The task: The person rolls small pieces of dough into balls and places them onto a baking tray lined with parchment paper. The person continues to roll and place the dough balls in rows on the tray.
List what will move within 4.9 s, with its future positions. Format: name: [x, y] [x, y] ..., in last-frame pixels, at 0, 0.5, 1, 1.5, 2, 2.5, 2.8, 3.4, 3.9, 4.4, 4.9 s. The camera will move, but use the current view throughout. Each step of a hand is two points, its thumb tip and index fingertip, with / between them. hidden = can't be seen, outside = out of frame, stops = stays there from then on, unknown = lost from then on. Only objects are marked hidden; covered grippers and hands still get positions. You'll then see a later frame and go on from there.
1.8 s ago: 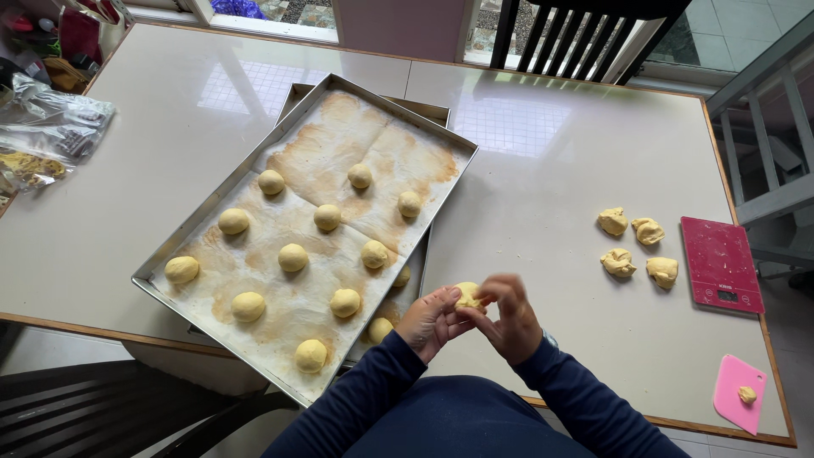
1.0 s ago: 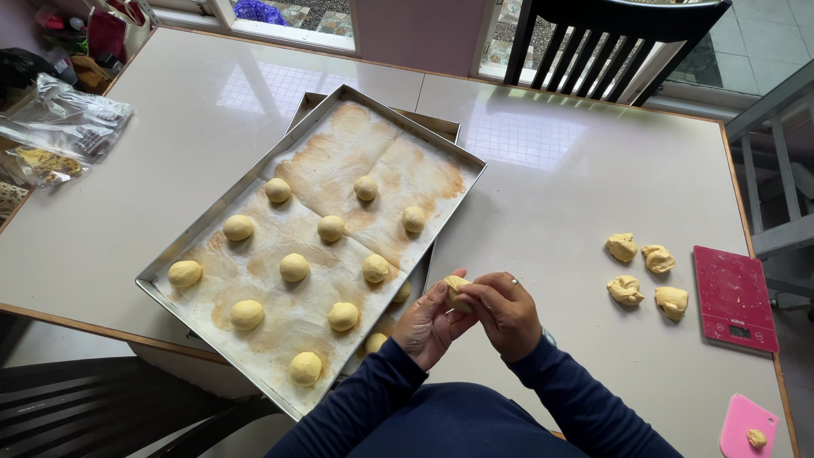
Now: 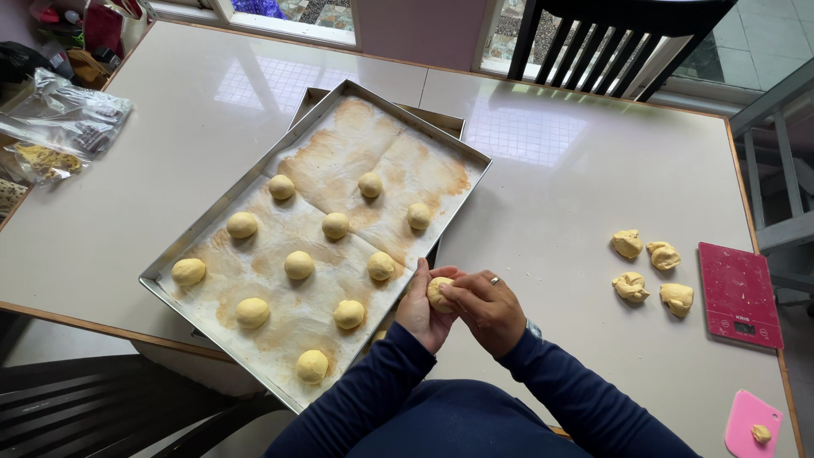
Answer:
yellow dough ball: [441, 294] [435, 292] [416, 287] [418, 281] [360, 210] [319, 162] [317, 159] stops
yellow dough ball: [630, 286] [630, 286] [630, 286] [630, 286] [630, 286] [630, 286] [630, 286] [630, 286] [628, 285] [520, 314] [529, 309]
left hand: [420, 260]/[452, 272] [413, 262]/[444, 250] [403, 257]/[426, 262] [425, 310]/[404, 253] [374, 216]/[357, 211] [327, 177]/[319, 151] [325, 171]/[310, 134] [328, 175]/[301, 134] [322, 275]/[314, 254] [346, 283]/[344, 264] [345, 295]/[345, 279]
right hand: [443, 300]/[441, 292] [442, 291]/[437, 288] [426, 286]/[419, 283] [412, 293]/[422, 264] [439, 274]/[449, 246] [496, 309]/[506, 294] [499, 309]/[507, 294] [577, 310]/[587, 307] [622, 289]/[627, 286] [504, 302]/[523, 305] [518, 291]/[531, 303]

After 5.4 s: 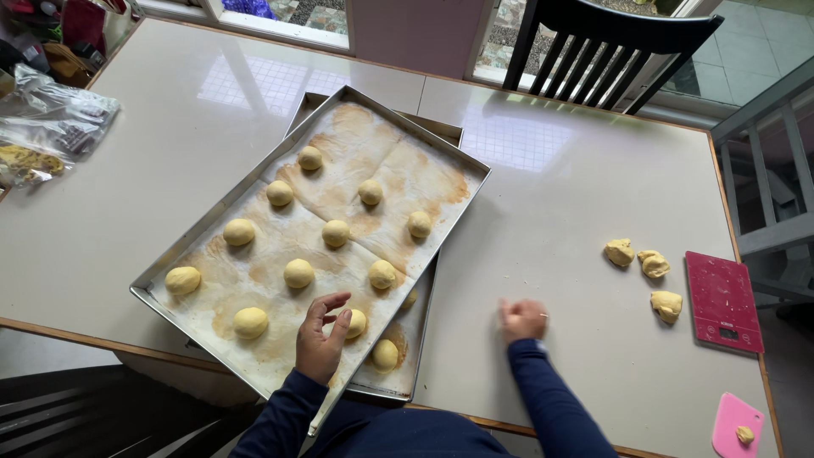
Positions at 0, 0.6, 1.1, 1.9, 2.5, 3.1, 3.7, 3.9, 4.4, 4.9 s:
yellow dough ball: [508, 331] [491, 349] [489, 338] [472, 339] [480, 335] [463, 325] [439, 320] [438, 324] [440, 308] [442, 305]
left hand: [347, 313]/[347, 296] [360, 311]/[363, 294] [372, 313]/[377, 297] [461, 314]/[480, 330] [458, 315]/[471, 306] [464, 329]/[474, 302] [428, 283]/[451, 293] [429, 281]/[455, 294] [415, 277]/[445, 272] [418, 271]/[446, 292]
right hand: [504, 299]/[512, 316] [473, 340]/[484, 348] [465, 335]/[493, 315] [472, 350]/[474, 346] [487, 321]/[486, 321] [458, 332]/[467, 293] [431, 341]/[442, 304] [438, 325]/[441, 321] [454, 298]/[450, 299] [459, 289]/[449, 289]

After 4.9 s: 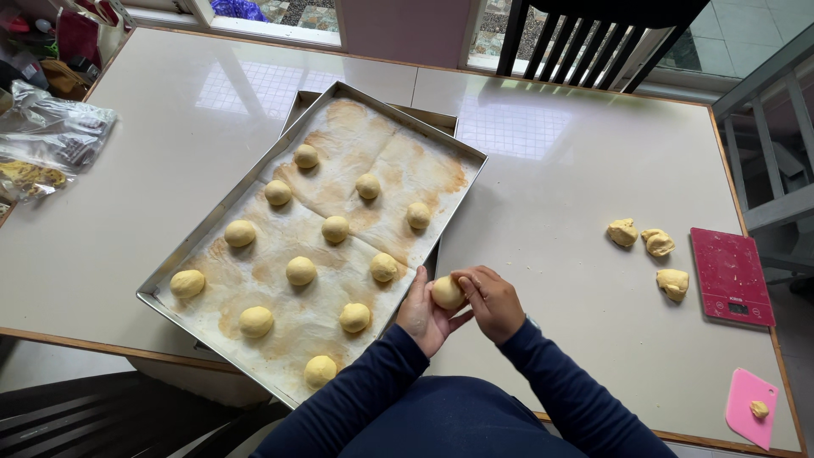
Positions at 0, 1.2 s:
yellow dough ball: [446, 293] [447, 178]
left hand: [421, 261]/[451, 281] [459, 173]/[442, 172]
right hand: [463, 277]/[453, 277] [524, 316]/[537, 299]

